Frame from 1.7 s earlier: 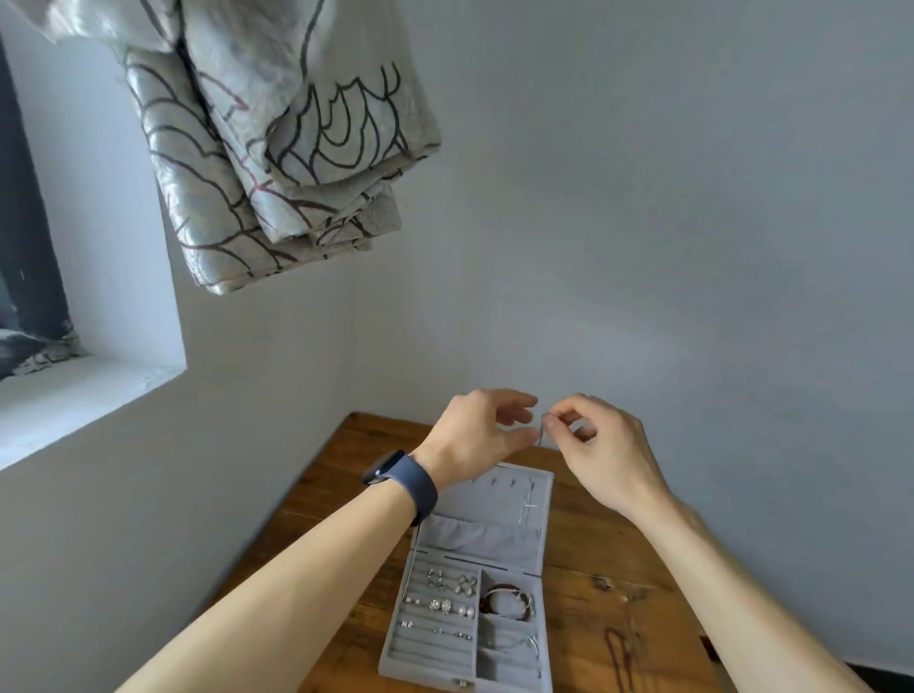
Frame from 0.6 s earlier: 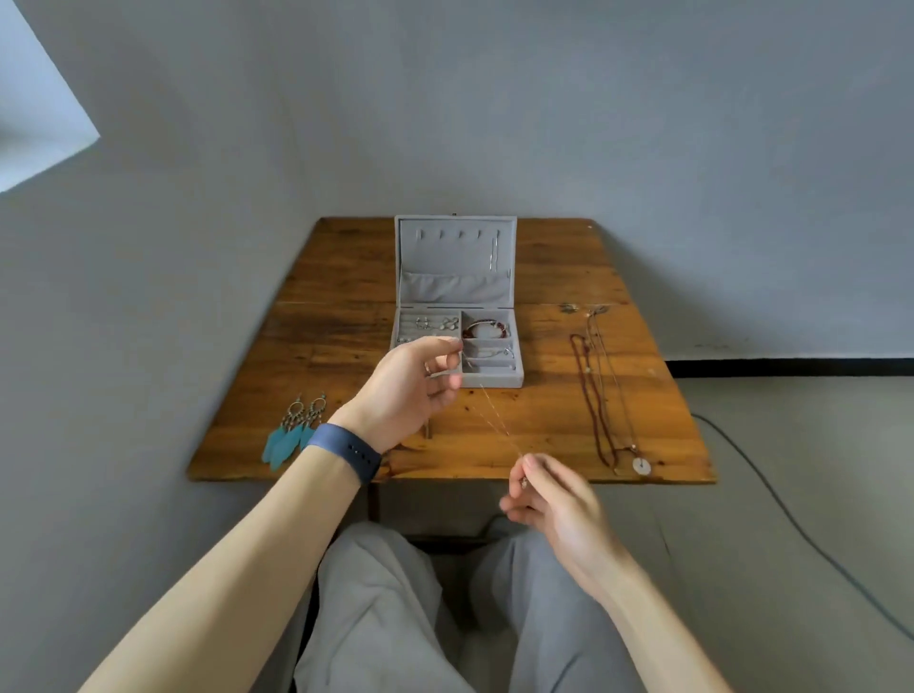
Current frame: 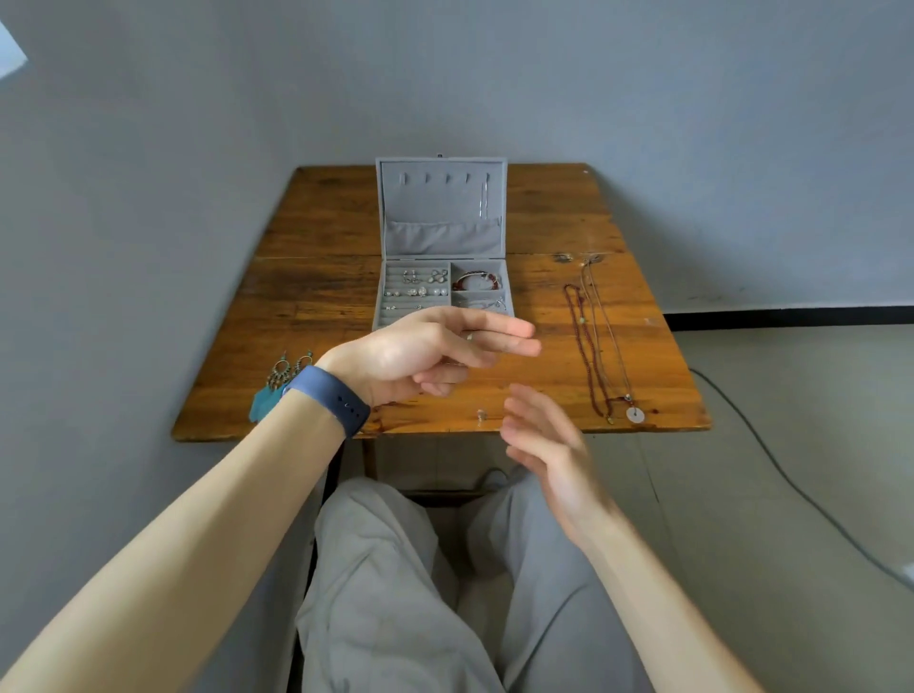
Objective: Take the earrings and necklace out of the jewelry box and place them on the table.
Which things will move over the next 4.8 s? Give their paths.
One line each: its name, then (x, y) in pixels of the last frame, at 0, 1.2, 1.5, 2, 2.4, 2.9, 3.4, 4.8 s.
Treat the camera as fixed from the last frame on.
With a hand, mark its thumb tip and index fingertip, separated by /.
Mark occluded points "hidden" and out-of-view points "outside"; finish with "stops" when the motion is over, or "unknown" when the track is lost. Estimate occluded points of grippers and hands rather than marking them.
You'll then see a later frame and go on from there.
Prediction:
thin silver necklace with small charm: (481, 387) (517, 384) (517, 385) (598, 352) (700, 338) (665, 351) (647, 359) hidden
left hand: (480, 363)/(522, 339) (480, 321)/(488, 316) (485, 324)/(496, 317) (583, 292)/(594, 288) (672, 298)/(678, 290) (652, 314)/(657, 311) (635, 311)/(641, 313) (412, 193)/(422, 170)
right hand: (501, 428)/(505, 384) (530, 436)/(511, 417) (527, 451)/(515, 420) (592, 428)/(572, 426) (704, 400)/(691, 406) (669, 398)/(665, 398) (654, 406)/(661, 406) (493, 211)/(491, 202)

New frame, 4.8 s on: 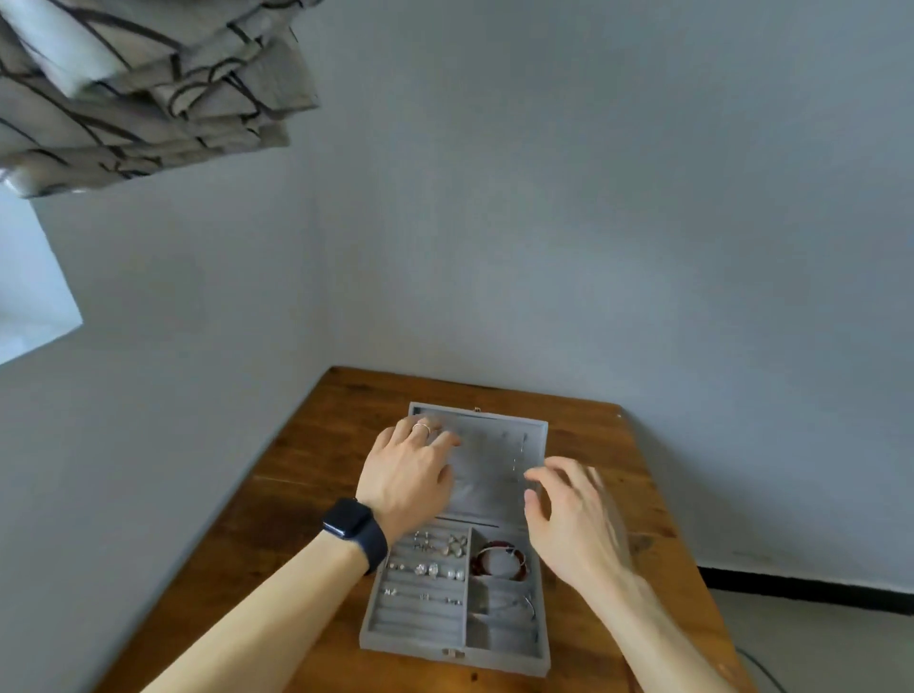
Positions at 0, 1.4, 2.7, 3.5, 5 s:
silver necklace with oval pendant: (518, 456) (536, 399) (584, 648) outside outside
left hand: (444, 458)/(458, 429) (460, 418)/(468, 395) (610, 577)/(626, 562) (561, 538)/(539, 513) (706, 662)/(707, 628)
right hand: (532, 492)/(530, 476) (553, 368)/(550, 373) (602, 484)/(596, 492) outside outside

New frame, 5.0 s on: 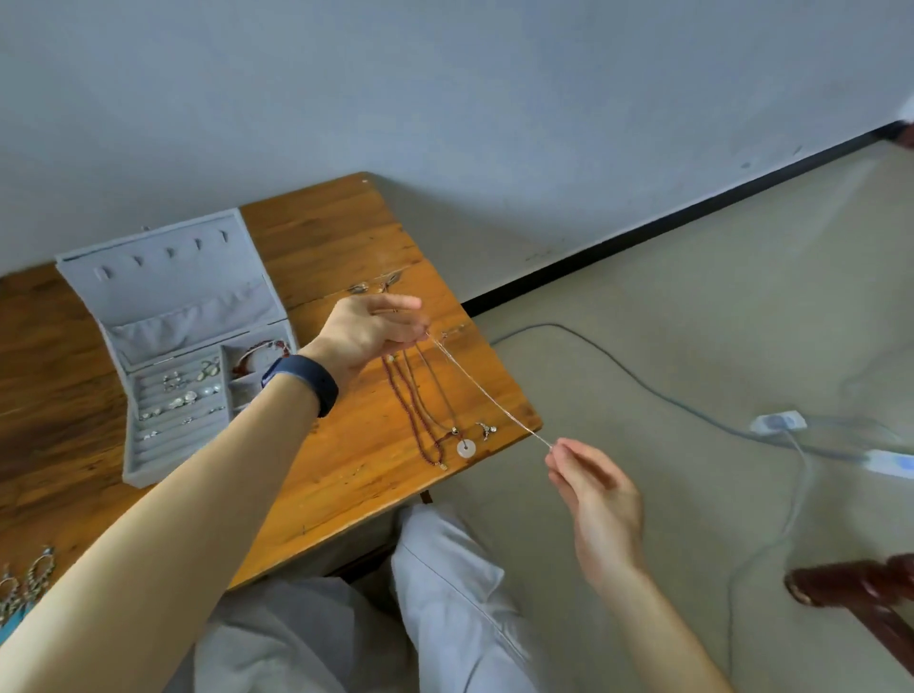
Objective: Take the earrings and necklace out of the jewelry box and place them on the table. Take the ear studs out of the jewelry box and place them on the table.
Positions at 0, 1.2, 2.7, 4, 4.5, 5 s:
silver necklace with oval pendant: (488, 396) (488, 379) (509, 348) stops
silver ring drop earring: (164, 383) (164, 383) (164, 383) (113, 383) (126, 543) (118, 599)
silver ring drop earring: (178, 379) (178, 379) (178, 379) (164, 361) (168, 526) (172, 563)
left hand: (418, 333)/(418, 310) (432, 292)/(452, 297) (129, 445)/(138, 419) (110, 376)/(118, 373) (119, 524)/(121, 520) (101, 582)/(105, 572)
right hand: (556, 454)/(558, 444) (521, 417)/(525, 415) (229, 408)/(226, 391) (161, 347)/(158, 352) (169, 512)/(162, 513) (165, 544)/(158, 546)

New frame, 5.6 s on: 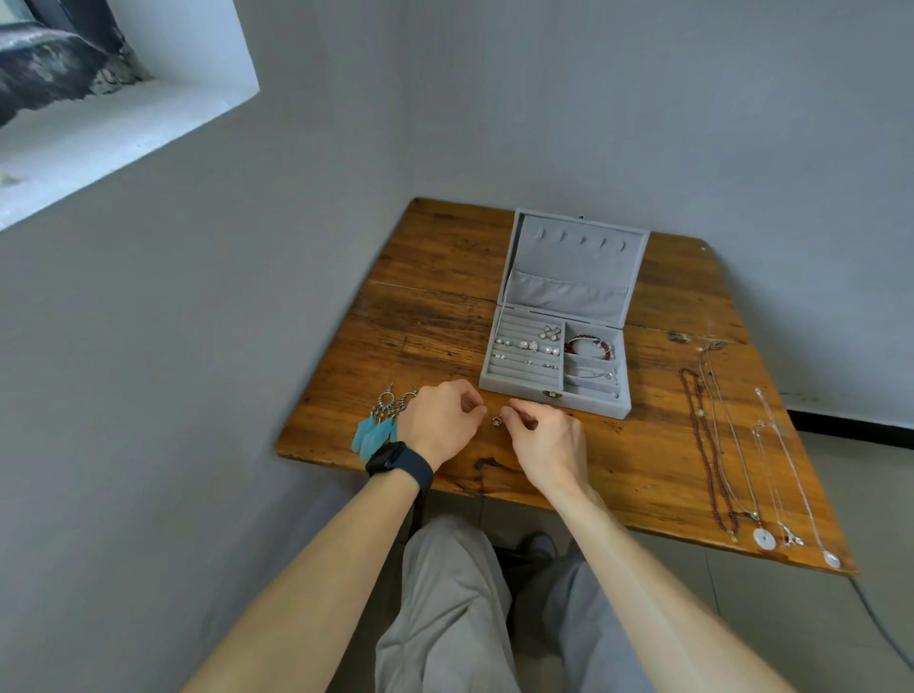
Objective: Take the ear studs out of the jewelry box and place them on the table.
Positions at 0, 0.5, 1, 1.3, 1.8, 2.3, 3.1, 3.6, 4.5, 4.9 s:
pale teardrop earring: (556, 334) (556, 334) (556, 334) (556, 334) (556, 334) (556, 334) (553, 332) (589, 350) (606, 427) (587, 445)
pale teardrop earring: (546, 333) (546, 333) (546, 333) (546, 333) (546, 333) (546, 333) (546, 333) (546, 333) (546, 333) (544, 358)
left hand: (483, 399)/(481, 397) (492, 396)/(490, 394) (479, 407)/(478, 398) (489, 410)/(481, 400) (481, 401)/(469, 412) (489, 410)/(487, 392) (536, 343)/(518, 308) (545, 321)/(533, 314) (535, 310)/(532, 312) (542, 310)/(527, 311)
right hand: (507, 408)/(510, 398) (536, 447)/(536, 427) (508, 422)/(519, 408) (505, 418)/(510, 406) (508, 425)/(511, 409) (508, 428)/(510, 410) (560, 325)/(556, 320) (598, 343)/(597, 342) (616, 421)/(613, 415) (598, 439)/(593, 433)

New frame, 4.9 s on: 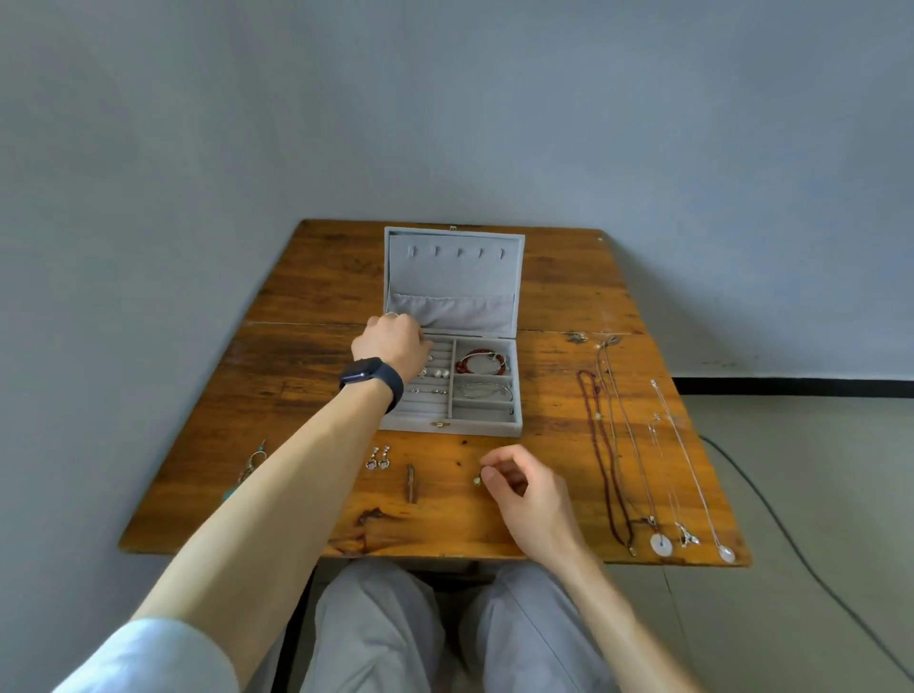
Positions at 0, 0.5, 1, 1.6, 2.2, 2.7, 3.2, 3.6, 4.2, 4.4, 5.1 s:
pale teardrop earring: (477, 479) (482, 485) (442, 494) (437, 469) stops
pale teardrop earring: (432, 386) (428, 427) (425, 474) (427, 469) stops
small pearl ear stud: (396, 373) (396, 373) (396, 373) (396, 373) (396, 373) (396, 373) (393, 371) (405, 371) (476, 430) (470, 439) (485, 435)
left hand: (426, 334)/(413, 335) (431, 331)/(427, 333) (425, 456)/(423, 446) (428, 449)/(433, 448) (420, 437)/(425, 433) (376, 392)/(363, 358) (371, 398)/(367, 365) (377, 386)/(383, 356) (379, 359)/(377, 363) (379, 360)/(383, 362) (395, 371)/(399, 367)
right hand: (487, 471)/(480, 465) (490, 481)/(485, 473) (453, 486)/(444, 480) (444, 453)/(440, 448) (452, 460)/(451, 442) (433, 411)/(429, 395) (393, 369)/(394, 361) (405, 364)/(407, 366) (476, 430)/(478, 426) (471, 434)/(473, 434) (486, 439)/(488, 438)

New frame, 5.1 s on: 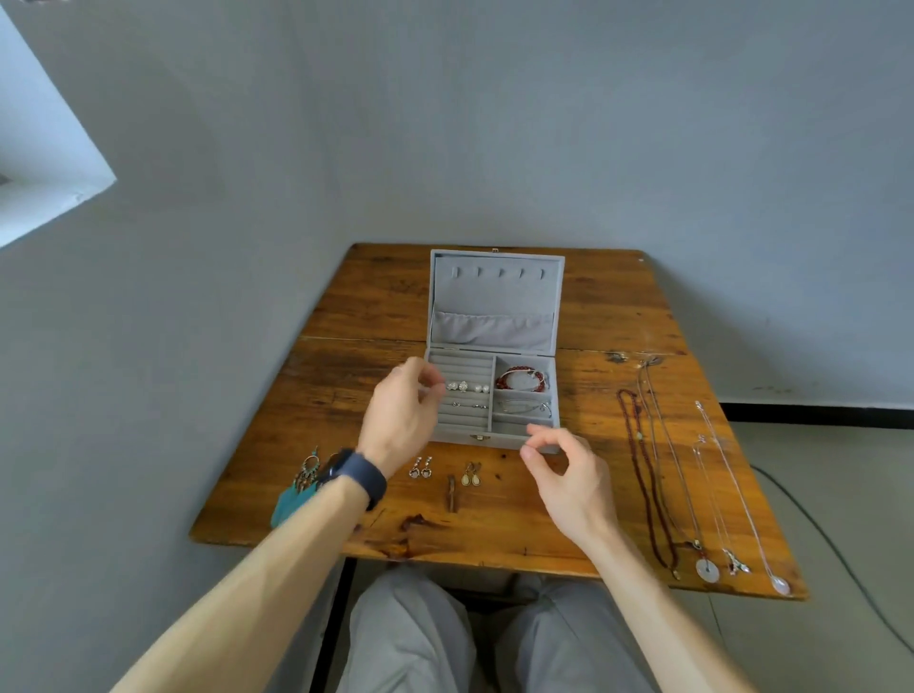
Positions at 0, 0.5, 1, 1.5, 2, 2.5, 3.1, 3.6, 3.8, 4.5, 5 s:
small pearl ear stud: (444, 389) (508, 482) (504, 480) (509, 480) (505, 481) (505, 481) (505, 481) (505, 481) (505, 481) hidden hidden
small pearl ear stud: (523, 447) (516, 481) (517, 484) (517, 481) (519, 485) (518, 481) (518, 481) (518, 481) (518, 481) hidden hidden
round white ear stud: (453, 386) (453, 386) (453, 386) (453, 386) (453, 386) (453, 386) (441, 381) (431, 378) (430, 400) (538, 478) (541, 480)
round white ear stud: (464, 386) (464, 386) (464, 386) (464, 386) (464, 386) (464, 386) (520, 426) (579, 472) (577, 475) (548, 488) (553, 489)
left hand: (438, 383)/(441, 379) (502, 468)/(508, 466) (499, 473)/(507, 459) (503, 472)/(509, 463) (470, 430)/(473, 406) (447, 386)/(433, 352) (450, 382)/(451, 373) (445, 370)/(443, 367) (454, 385)/(457, 377) (535, 471)/(541, 457) (532, 474)/(544, 457)
right hand: (523, 452)/(526, 450) (521, 482)/(520, 474) (520, 488)/(525, 468) (522, 487)/(524, 474) (524, 481)/(520, 468) (469, 378)/(473, 365) (519, 428)/(521, 425) (585, 479)/(578, 458) (582, 482)/(575, 461) (554, 480)/(545, 471) (560, 481)/(555, 467)

